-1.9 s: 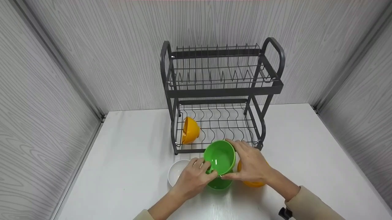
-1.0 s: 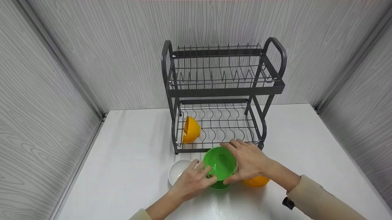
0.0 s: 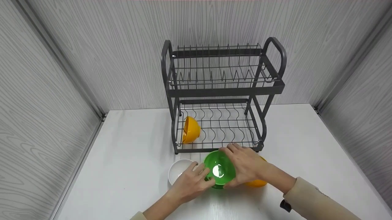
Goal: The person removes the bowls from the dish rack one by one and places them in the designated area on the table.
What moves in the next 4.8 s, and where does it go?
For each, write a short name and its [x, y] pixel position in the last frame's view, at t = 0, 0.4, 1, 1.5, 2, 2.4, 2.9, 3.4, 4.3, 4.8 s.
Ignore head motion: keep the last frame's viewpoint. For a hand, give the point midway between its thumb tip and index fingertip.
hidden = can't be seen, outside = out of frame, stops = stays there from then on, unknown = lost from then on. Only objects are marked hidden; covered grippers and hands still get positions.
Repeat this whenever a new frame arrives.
left hand: [207, 175] [206, 177] [206, 179] [205, 180] [206, 181] [206, 180] [207, 181] [207, 181] [191, 160] [184, 151]

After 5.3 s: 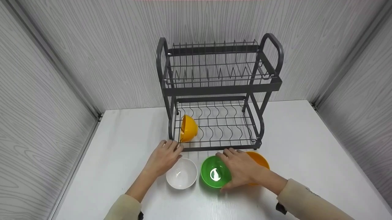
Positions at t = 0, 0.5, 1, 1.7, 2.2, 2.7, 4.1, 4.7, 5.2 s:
right hand: [215, 168] [216, 168] [214, 161] [206, 146] [199, 134] [194, 128] [184, 124] stops

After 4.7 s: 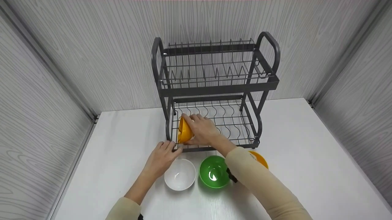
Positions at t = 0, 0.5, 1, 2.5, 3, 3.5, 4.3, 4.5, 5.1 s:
orange bowl: [186, 130] [186, 129] [188, 129] [197, 134] [202, 136] [208, 138] [218, 142] [220, 144] [224, 149]
left hand: [175, 147] [175, 147] [174, 147] [174, 147] [175, 147] [175, 148] [175, 147] [174, 147] [184, 149]
right hand: [181, 126] [180, 126] [182, 125] [192, 131] [197, 134] [204, 136] [215, 140] [217, 141] [223, 146]

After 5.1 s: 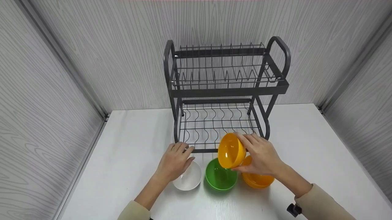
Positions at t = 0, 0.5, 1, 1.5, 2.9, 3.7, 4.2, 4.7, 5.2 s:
orange bowl: [232, 151] [233, 156] [233, 159] [233, 160] [243, 163] [246, 163] [253, 164] [257, 165] [259, 167]
left hand: [191, 150] [211, 163] [221, 169] [221, 170] [228, 171] [231, 168] [238, 169] [242, 170] [242, 170]
right hand: [230, 149] [232, 153] [232, 156] [233, 156] [240, 160] [243, 159] [250, 161] [254, 163] [255, 165]

